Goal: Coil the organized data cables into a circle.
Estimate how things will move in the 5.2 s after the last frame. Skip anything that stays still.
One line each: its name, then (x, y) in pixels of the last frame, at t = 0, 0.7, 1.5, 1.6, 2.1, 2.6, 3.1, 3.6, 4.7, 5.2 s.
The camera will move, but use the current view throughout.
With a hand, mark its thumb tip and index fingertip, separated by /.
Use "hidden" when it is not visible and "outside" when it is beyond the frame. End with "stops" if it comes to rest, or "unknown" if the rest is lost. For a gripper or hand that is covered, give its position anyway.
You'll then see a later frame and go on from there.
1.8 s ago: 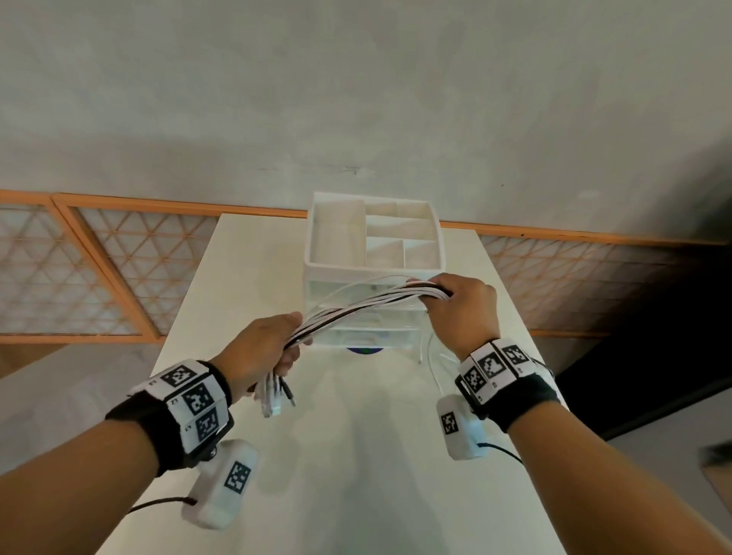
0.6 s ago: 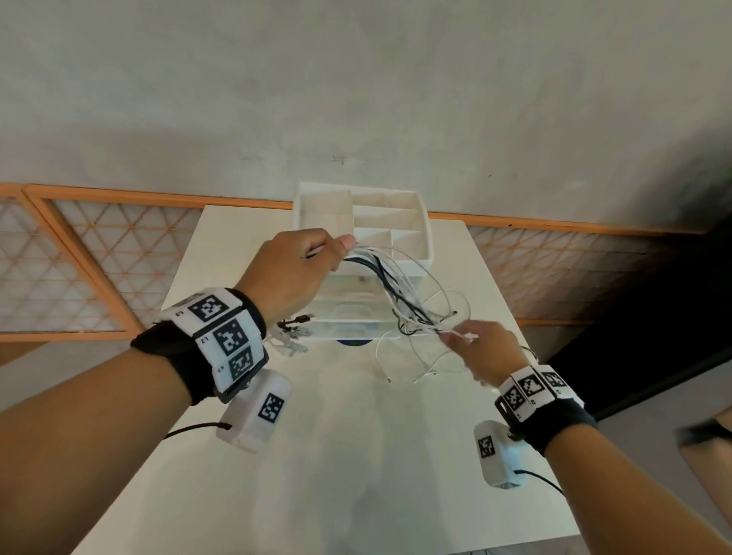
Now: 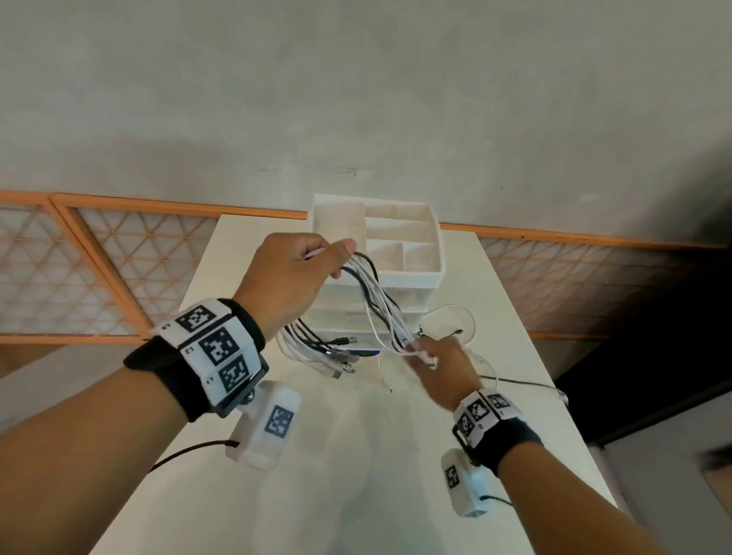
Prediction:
bundle of black and white data cables: (368, 284) (369, 300) (377, 326) (385, 317) (382, 317) (360, 291) (370, 280) (366, 326) (349, 350) (352, 341)
left hand: (349, 235)/(336, 274) (343, 231)/(324, 270) (326, 271)/(304, 302) (317, 281)/(291, 314) (305, 291)/(280, 318) (325, 218)/(315, 256) (334, 237)/(320, 275) (326, 290)/(305, 319) (340, 327)/(317, 349) (331, 327)/(299, 354)
right hand: (404, 355)/(401, 353) (480, 281)/(469, 287) (518, 202)/(513, 214) (528, 169)/(537, 169) (511, 191)/(542, 181) (461, 386)/(441, 352) (406, 343)/(421, 360) (444, 355)/(442, 321) (356, 351)/(359, 318) (374, 355)/(372, 357)

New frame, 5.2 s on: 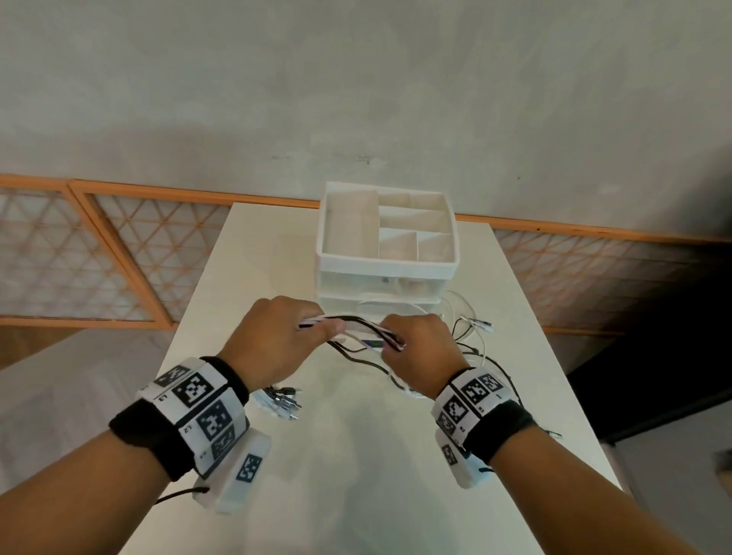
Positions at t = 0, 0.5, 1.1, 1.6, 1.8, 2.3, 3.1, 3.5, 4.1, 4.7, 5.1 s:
bundle of black and white data cables: (364, 330) (366, 331) (356, 318) (376, 329) (371, 331) (363, 297) (403, 281) (391, 287) (367, 282) (356, 276) (348, 283)
left hand: (343, 315)/(311, 342) (316, 289)/(282, 320) (333, 282)/(295, 313) (311, 279)/(274, 316) (305, 267)/(279, 311) (334, 251)/(322, 307) (420, 270)/(402, 287) (367, 248)/(356, 287) (318, 229)/(312, 264) (307, 224)/(298, 259) (302, 230)/(283, 267)
right hand: (386, 345)/(383, 347) (460, 339)/(465, 331) (375, 347)/(384, 346) (542, 291)/(531, 283) (494, 351)/(483, 320) (381, 322)/(391, 328) (404, 288)/(406, 286) (482, 300)/(477, 284) (515, 313)/(507, 292) (519, 324)/(515, 319) (454, 349)/(467, 363)

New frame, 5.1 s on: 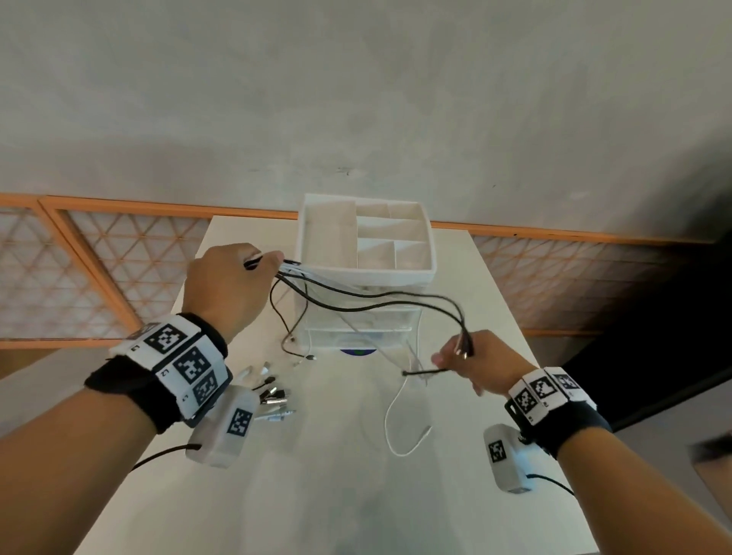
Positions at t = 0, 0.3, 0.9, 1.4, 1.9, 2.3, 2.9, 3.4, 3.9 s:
bundle of black and white data cables: (326, 293) (339, 296) (340, 318) (335, 333) (329, 331) (333, 328) (329, 302) (326, 281) (329, 287)
left hand: (277, 242)/(259, 280) (304, 250)/(294, 281) (318, 269)/(316, 293) (311, 291)/(313, 309) (320, 300)/(317, 325) (321, 289)/(319, 314) (312, 267)/(310, 293) (299, 236)/(299, 261) (313, 239)/(303, 273)
right hand: (434, 355)/(446, 368) (476, 344)/(475, 353) (432, 335)/(444, 372) (463, 372)/(440, 331) (338, 328)/(347, 324) (357, 332)/(362, 325) (467, 299)/(466, 315) (475, 295)/(486, 300) (485, 343)/(472, 313)

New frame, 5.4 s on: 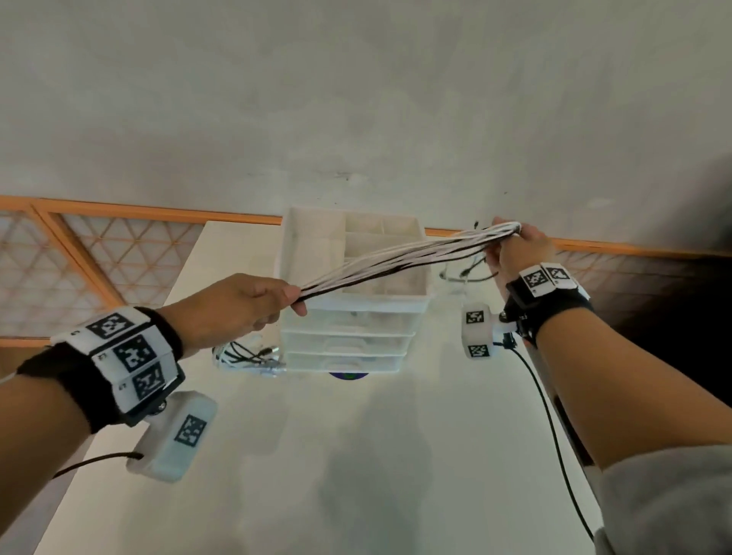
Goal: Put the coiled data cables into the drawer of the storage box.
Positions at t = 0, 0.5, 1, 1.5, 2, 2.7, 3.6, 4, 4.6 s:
bundle of black and white data cables: (389, 260) (392, 372) (389, 406) (358, 436) (327, 458) (314, 469) (268, 526) (277, 546) (292, 520)
left hand: (299, 288)/(307, 316) (321, 351)/(310, 370) (343, 436)/(329, 433) (269, 424)/(267, 422) (309, 447)/(304, 446) (277, 483)/(275, 455) (220, 456)/(286, 503) (265, 486)/(282, 522) (282, 497)/(287, 482)
right hand: (505, 245)/(490, 228) (461, 384)/(479, 354) (403, 402)/(418, 419) (413, 435)/(408, 430) (292, 479)/(313, 461) (317, 475)/(297, 458) (261, 537)/(246, 501) (272, 547)/(255, 490) (304, 502)/(269, 478)

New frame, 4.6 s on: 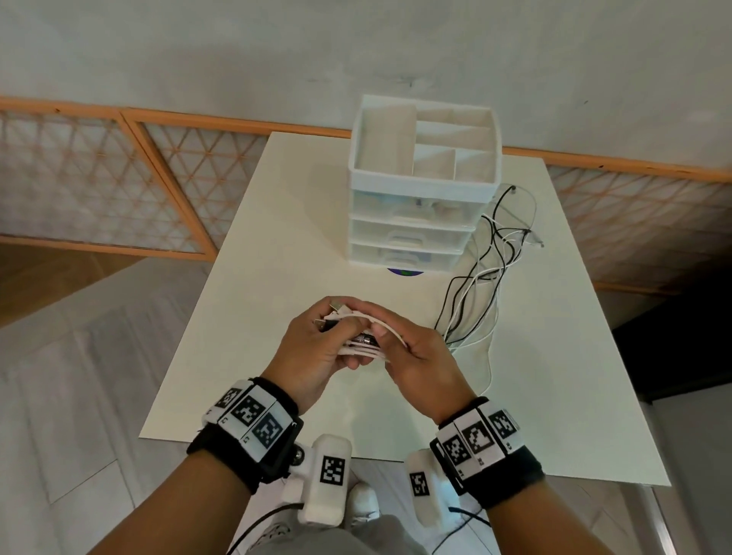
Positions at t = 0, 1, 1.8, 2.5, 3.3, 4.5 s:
bundle of black and white data cables: (372, 339) (343, 332) (348, 333) (342, 325) (349, 324) (331, 273)
left hand: (363, 323)/(367, 315) (317, 280)/(327, 302) (316, 281)/(324, 303) (328, 272)/(349, 308) (379, 259)/(378, 258) (360, 247)/(355, 259)
right hand: (382, 326)/(354, 304) (353, 327)/(335, 297) (321, 345)/(335, 311) (333, 343)/(349, 322) (336, 332)/(348, 335) (375, 242)/(360, 177)

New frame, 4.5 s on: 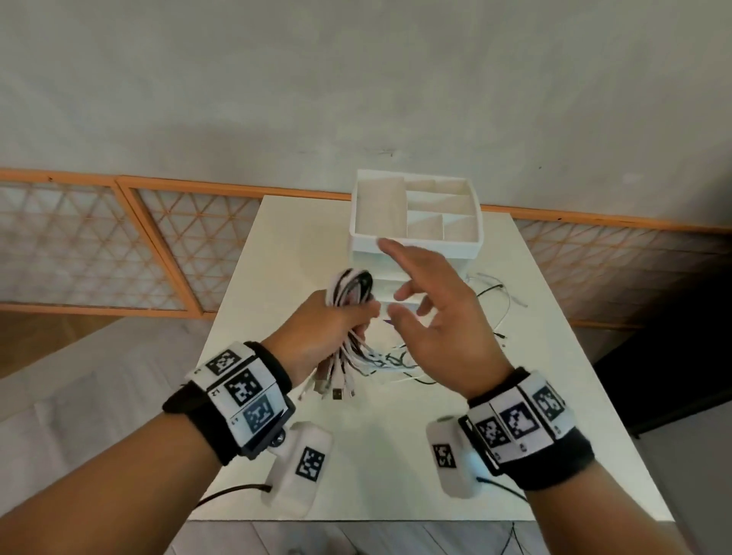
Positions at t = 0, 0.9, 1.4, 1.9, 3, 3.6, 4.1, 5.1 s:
bundle of black and white data cables: (349, 332) (342, 286) (330, 269) (366, 325) (346, 289) (359, 307) (360, 299) (373, 327)
left hand: (374, 307)/(371, 318) (387, 287)/(374, 294) (373, 252)/(361, 286) (380, 360)/(350, 365) (395, 286)/(386, 303) (385, 329)/(376, 317) (380, 332)/(375, 315) (402, 357)/(377, 360)
right hand: (392, 304)/(379, 250) (361, 338)/(360, 342) (387, 360)/(379, 362) (401, 317)/(403, 315) (365, 330)/(346, 315) (385, 286)/(338, 251) (385, 294)/(352, 265) (400, 319)/(402, 323)

